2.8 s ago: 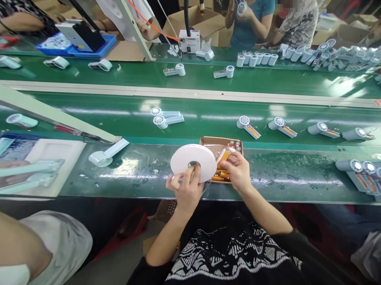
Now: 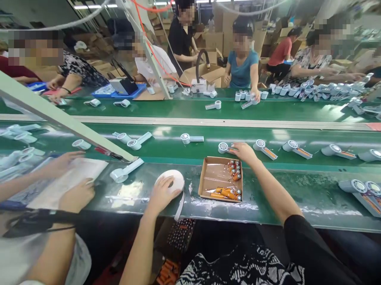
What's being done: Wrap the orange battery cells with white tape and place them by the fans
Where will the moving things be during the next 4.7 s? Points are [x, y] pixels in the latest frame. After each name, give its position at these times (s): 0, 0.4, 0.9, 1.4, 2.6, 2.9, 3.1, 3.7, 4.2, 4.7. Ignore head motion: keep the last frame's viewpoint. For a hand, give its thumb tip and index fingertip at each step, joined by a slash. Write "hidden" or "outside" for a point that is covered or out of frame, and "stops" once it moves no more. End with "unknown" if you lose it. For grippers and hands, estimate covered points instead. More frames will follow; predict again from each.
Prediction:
white tape roll: [170, 184] [173, 177] [189, 178] [195, 180] [194, 167] [187, 162] [184, 163] [200, 169] [170, 182] [172, 187]
orange battery cell: [235, 151] [258, 150] stops
orange battery cell: hidden [218, 190] [216, 185] [217, 172] [218, 171] [213, 165] [209, 166] [233, 166] [259, 148] [216, 189]
pale blue fan housing: [228, 149] [249, 149] stops
left hand: [178, 188]/[176, 178] [179, 191]/[174, 180] [195, 193]/[190, 181] [201, 197]/[196, 184] [195, 178]/[195, 171] [191, 175]/[188, 167] [190, 175]/[188, 167] [212, 177]/[204, 168] [185, 193]/[177, 183] [217, 191]/[219, 188]
right hand: [230, 151]/[229, 151] [216, 194]/[219, 191] [217, 187]/[216, 186] [223, 179]/[221, 180] [215, 190]/[212, 175] [210, 195]/[209, 197] [214, 200]/[210, 190] [225, 170]/[227, 163] [255, 155]/[260, 148] [224, 190]/[214, 188]

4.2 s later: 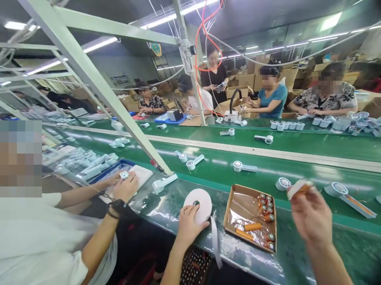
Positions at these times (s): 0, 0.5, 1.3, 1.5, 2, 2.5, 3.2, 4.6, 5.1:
white tape roll: [198, 205] [199, 212] [199, 212] [199, 212] [199, 212] [199, 212] [199, 212] [205, 201] [214, 206]
orange battery cell: [301, 189] [252, 230] outside [344, 263] [350, 269] [328, 206] [283, 177] [311, 189] [311, 189]
orange battery cell: hidden hidden hidden hidden hidden [254, 229] [254, 229] [254, 229] [248, 215]
pale blue fan housing: [244, 167] [244, 167] [244, 167] [244, 167] [244, 167] [268, 180] [271, 179] [303, 184] [303, 184]
left hand: [210, 222]/[204, 208] [248, 230]/[250, 226] [272, 234]/[268, 236] [270, 220]/[262, 223] [293, 222]/[287, 221] [259, 180]/[262, 181] [272, 179]/[268, 177] [205, 217]/[204, 204] [214, 227]/[214, 209]
right hand: [297, 197]/[302, 189] [255, 232]/[244, 225] [260, 251]/[252, 239] [266, 253]/[263, 245] [294, 266]/[285, 245] [309, 209]/[314, 205] [279, 182]/[278, 177] [220, 274]/[223, 278] [250, 220]/[248, 221]

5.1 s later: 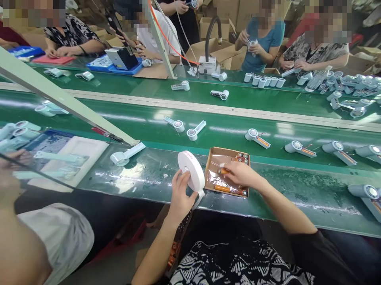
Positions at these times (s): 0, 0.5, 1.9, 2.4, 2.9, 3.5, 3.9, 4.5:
white tape roll: [191, 170] [195, 170] [170, 168] [170, 168] [170, 168] [170, 168] [172, 167] [169, 174]
orange battery cell: [226, 172] [227, 168] [281, 163] [250, 142] [230, 139] [234, 138] [257, 144] [257, 144]
pale blue fan housing: [196, 131] [196, 131] [210, 130] [218, 138] [224, 138] [228, 137] [249, 141] [249, 141]
left hand: [193, 187]/[191, 173] [193, 183]/[198, 172] [210, 141]/[206, 136] [220, 141]/[218, 139] [224, 136]/[221, 133] [201, 156]/[201, 151] [173, 181]/[175, 170] [181, 183]/[171, 173]
right hand: [227, 176]/[225, 177] [223, 176]/[221, 168] [276, 166]/[286, 158] [249, 144]/[251, 136] [230, 140]/[226, 137] [235, 138]/[232, 138] [227, 170]/[223, 162] [217, 188]/[220, 184]

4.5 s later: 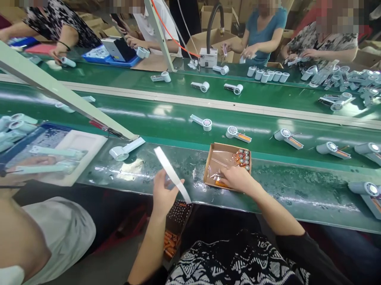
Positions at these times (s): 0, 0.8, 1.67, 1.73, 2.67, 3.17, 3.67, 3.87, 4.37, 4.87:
white tape roll: [170, 170] [189, 171] [172, 172] [170, 174] [166, 177] stops
orange battery cell: [221, 183] [219, 170] [305, 135] [300, 144] [255, 134] [237, 130] [231, 136] [237, 131] [236, 136] [252, 141]
pale blue fan housing: [202, 123] [202, 123] [202, 123] [202, 123] [215, 138] [224, 134] [228, 135] [229, 135] [233, 135] [241, 137]
left hand: [182, 179]/[171, 169] [186, 185]/[194, 174] [187, 185]/[180, 174] [179, 183]/[171, 171] [215, 136]/[219, 135] [223, 134]/[223, 135] [230, 134]/[227, 134] [232, 134]/[228, 134] [237, 133]/[233, 132] [209, 153]/[210, 147]
right hand: [218, 184]/[220, 180] [216, 174]/[221, 174] [291, 141]/[302, 133] [290, 148]/[307, 139] unknown

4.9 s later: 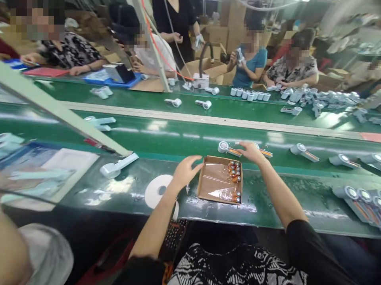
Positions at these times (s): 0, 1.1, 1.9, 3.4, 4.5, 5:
white tape roll: [161, 192] [189, 187] [193, 186] [197, 188] [164, 186] [163, 187]
orange battery cell: hidden [234, 195] [224, 189] [222, 184] [276, 166] [267, 180]
left hand: [202, 166]/[203, 159] [192, 205]/[189, 190] [195, 204]/[194, 188] [189, 202]/[202, 192] [172, 189]/[166, 179] unknown
right hand: [237, 151]/[235, 148] [237, 199]/[233, 200] [219, 186]/[218, 185] [222, 192]/[214, 179] [266, 166]/[276, 156] [268, 184]/[267, 171]

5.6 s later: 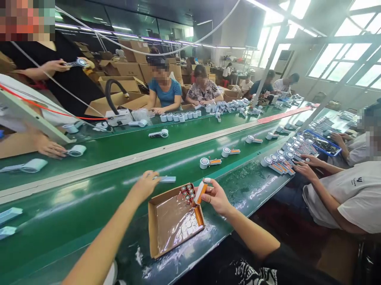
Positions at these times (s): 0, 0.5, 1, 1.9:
orange battery cell: [201, 192] [194, 171] [174, 172] [175, 173]
pale blue fan housing: [161, 180] [163, 178] [164, 177] [165, 173]
right hand: [202, 197]/[203, 184] [190, 176]/[193, 166] [172, 175]/[171, 170] [175, 174]/[174, 175]

